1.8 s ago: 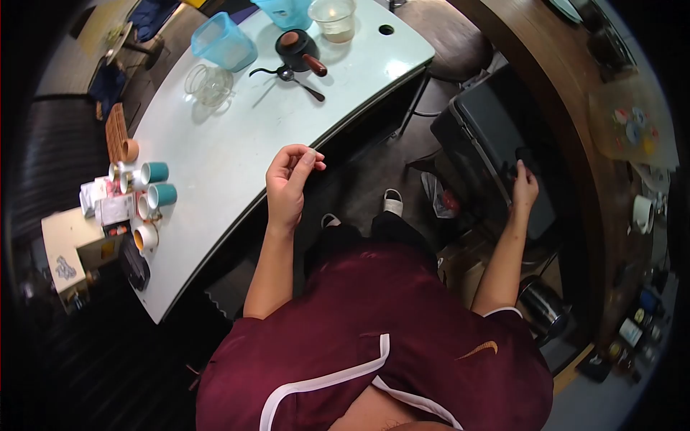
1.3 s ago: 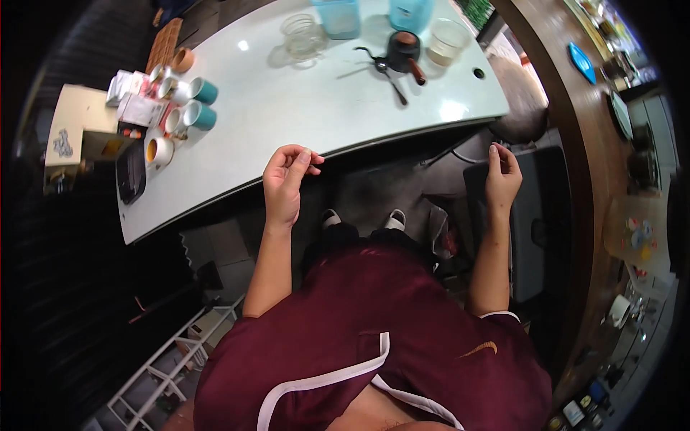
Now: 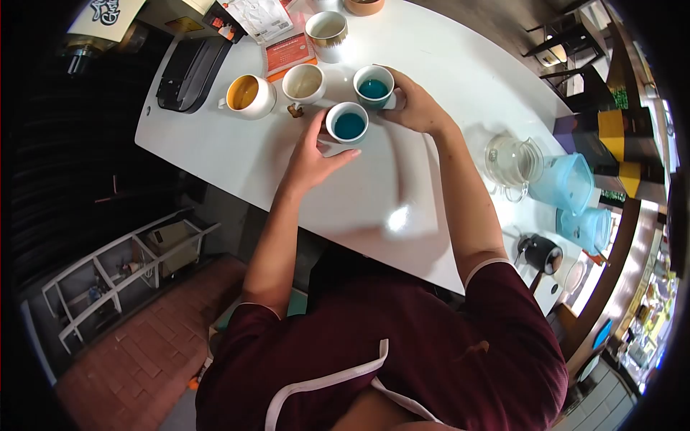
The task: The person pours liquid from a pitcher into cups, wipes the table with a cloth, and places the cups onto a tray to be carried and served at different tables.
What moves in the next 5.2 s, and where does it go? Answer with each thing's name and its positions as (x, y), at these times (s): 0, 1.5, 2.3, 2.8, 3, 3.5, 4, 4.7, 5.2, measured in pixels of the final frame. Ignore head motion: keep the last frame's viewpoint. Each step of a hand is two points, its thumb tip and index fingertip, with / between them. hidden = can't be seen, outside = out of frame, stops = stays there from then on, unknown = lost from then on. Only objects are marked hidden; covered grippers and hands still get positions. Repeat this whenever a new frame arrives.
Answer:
teal cup with white rim: (347, 124) (221, 385) (246, 381) (250, 378) (251, 377) (251, 376) (238, 369) (164, 326) (123, 275)
teal cup with white rim: (374, 86) (184, 342) (220, 360) (222, 363) (222, 364) (227, 353) (213, 338) (148, 271) (122, 219)
round dark brown serving tray: hidden (243, 358) (243, 358) (243, 358) (243, 358) (243, 358) (231, 348) (171, 298) (139, 253)
left hand: (357, 148)/(336, 108) (222, 378)/(214, 383) (241, 374)/(245, 383) (248, 373)/(250, 381) (262, 379)/(257, 387) (269, 378)/(273, 379) (251, 373)/(257, 373) (171, 325)/(177, 322) (129, 272)/(129, 268)
right hand: (380, 107)/(377, 69) (195, 348)/(177, 336) (226, 360)/(213, 357) (231, 364)/(213, 359) (220, 352)/(203, 348) (221, 336)/(219, 327) (211, 319)/(212, 311) (165, 260)/(165, 251) (148, 223)/(151, 210)

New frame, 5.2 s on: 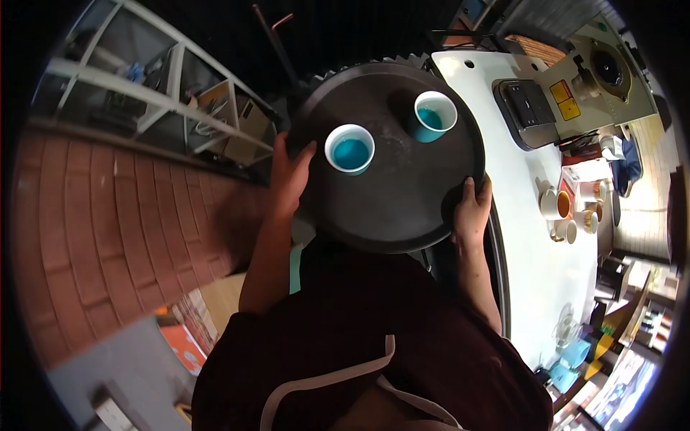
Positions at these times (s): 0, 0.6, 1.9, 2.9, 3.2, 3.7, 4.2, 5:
teal cup with white rim: (349, 150) (337, 19) outside outside outside (550, 10) (575, 32) (605, 78)
teal cup with white rim: (433, 115) (423, 32) outside outside (546, 11) (567, 37) (588, 55) (614, 100)
round dark brown serving tray: (386, 157) (370, 47) outside outside (522, 1) (546, 24) (571, 42) (601, 85)
left hand: (310, 139)/(296, 129) (315, 18)/(316, 17) outside outside outside (548, 15)/(546, 19) (573, 35)/(572, 39) (605, 79)/(600, 81)
right hand: (469, 175)/(471, 166) (438, 91)/(446, 93) outside/(469, 7) outside/(514, 7) (531, 15)/(534, 23) (551, 34)/(554, 39) (573, 50)/(575, 55) (602, 97)/(603, 101)

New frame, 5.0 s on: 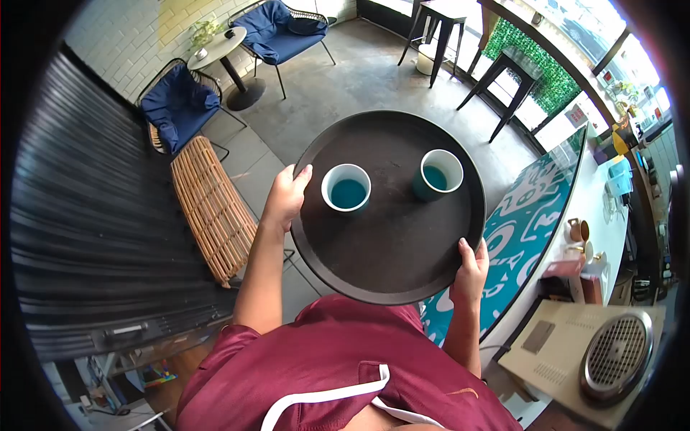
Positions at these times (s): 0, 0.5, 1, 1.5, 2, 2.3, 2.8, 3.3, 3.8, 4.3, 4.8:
teal cup with white rim: (346, 189) (379, 70) (398, 20) (420, 15) (427, 5) outside outside outside outside outside (440, 1)
teal cup with white rim: (439, 175) (447, 71) (445, 24) (460, 5) outside outside outside outside stops
round dark brown serving tray: (387, 207) (411, 86) (418, 46) (439, 25) (444, 13) (441, 4) (439, 2) outside outside (443, 2) (457, 9)
left hand: (309, 162)/(300, 163) (356, 57)/(358, 65) (382, 18)/(384, 24) (408, 2)/(407, 7) outside outside outside outside outside outside outside
right hand: (464, 236)/(462, 225) (467, 104)/(471, 103) (452, 36)/(479, 31) (452, 7)/(467, 4) outside outside outside outside outside outside (541, 24)/(549, 30)

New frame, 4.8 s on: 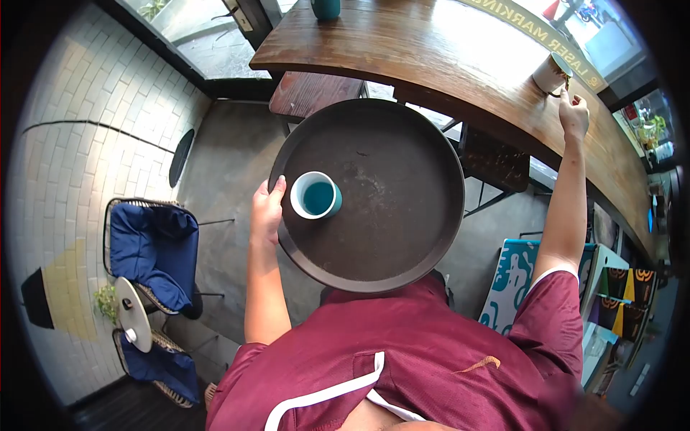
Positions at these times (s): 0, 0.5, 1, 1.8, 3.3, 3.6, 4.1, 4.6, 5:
teal cup with white rim: (316, 196) (357, 223) (337, 249) (222, 341) (122, 356) (122, 345) (135, 333) (140, 329) (140, 329)
round dark brown serving tray: (367, 195) (404, 208) (382, 225) (238, 327) (173, 398) (161, 398) (150, 386) (145, 383) (143, 382)
mug with gold handle: (551, 73) (546, 69) (525, 56) (374, 373) hidden hidden hidden hidden hidden
left hand: (283, 176)/(290, 177) (319, 212)/(323, 209) (295, 249)/(301, 246) (203, 361)/(208, 354) (179, 421)/(183, 420) (166, 416)/(167, 415) (155, 407)/(156, 407) (149, 399)/(149, 399) (147, 398)/(148, 398)
right hand: (562, 87)/(574, 95) (552, 73)/(547, 78) (527, 61)/(531, 61) (231, 352)/(209, 339) (129, 362)/(120, 352) (127, 351)/(120, 341) (139, 338)/(132, 329) (143, 334)/(137, 325) (144, 334)/(137, 325)

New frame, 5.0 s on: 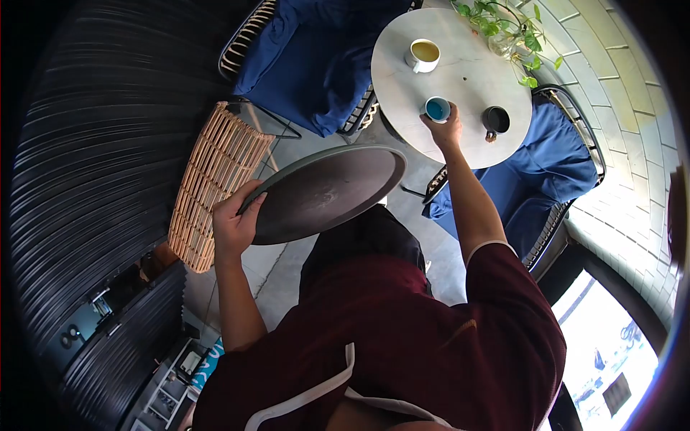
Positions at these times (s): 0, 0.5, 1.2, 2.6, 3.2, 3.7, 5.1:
round dark brown serving tray: (322, 194) (298, 211) (207, 351) (173, 372) (152, 369) (146, 366) (160, 385)
left hand: (261, 190)/(259, 179) (232, 226)/(228, 216) (218, 390)/(220, 385) (196, 396)/(196, 394) (170, 389)/(170, 384) (165, 390)/(168, 387) (171, 396)/(174, 395)
right hand: (422, 114)/(445, 101) (421, 141)/(412, 138) (223, 298)/(219, 293) (151, 345)/(151, 336) (140, 354)/(142, 351) (133, 344)/(136, 345) (142, 368)/(147, 364)

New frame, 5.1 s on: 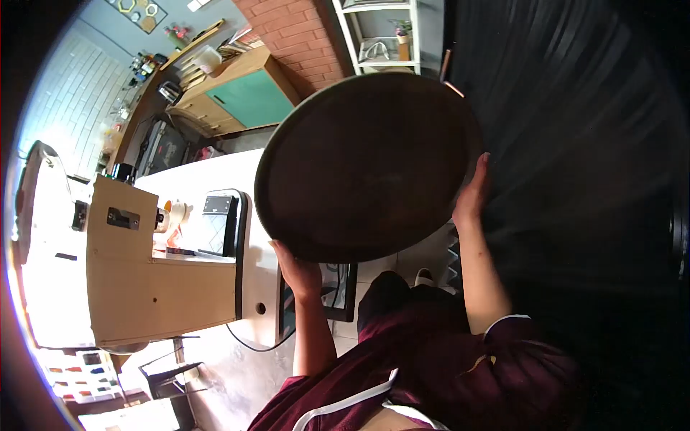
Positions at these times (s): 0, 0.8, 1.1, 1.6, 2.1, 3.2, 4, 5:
round dark brown serving tray: (369, 167) (340, 79) (343, 46) (276, 54) (231, 76) (226, 65) (244, 64) (243, 62)
left hand: (278, 237)/(282, 216) (270, 121)/(281, 119) (278, 82)/(285, 81) (233, 95)/(240, 93) (200, 117)/(207, 112) (206, 75)/(205, 84) (226, 67)/(231, 74) (226, 71)/(229, 70)
right hand: (487, 161)/(475, 158) (423, 71)/(420, 79) (412, 43)/(409, 53) (330, 31)/(333, 41) (276, 48)/(277, 56) (257, 59)/(259, 56) (269, 63)/(276, 60) (221, 75)/(225, 77)

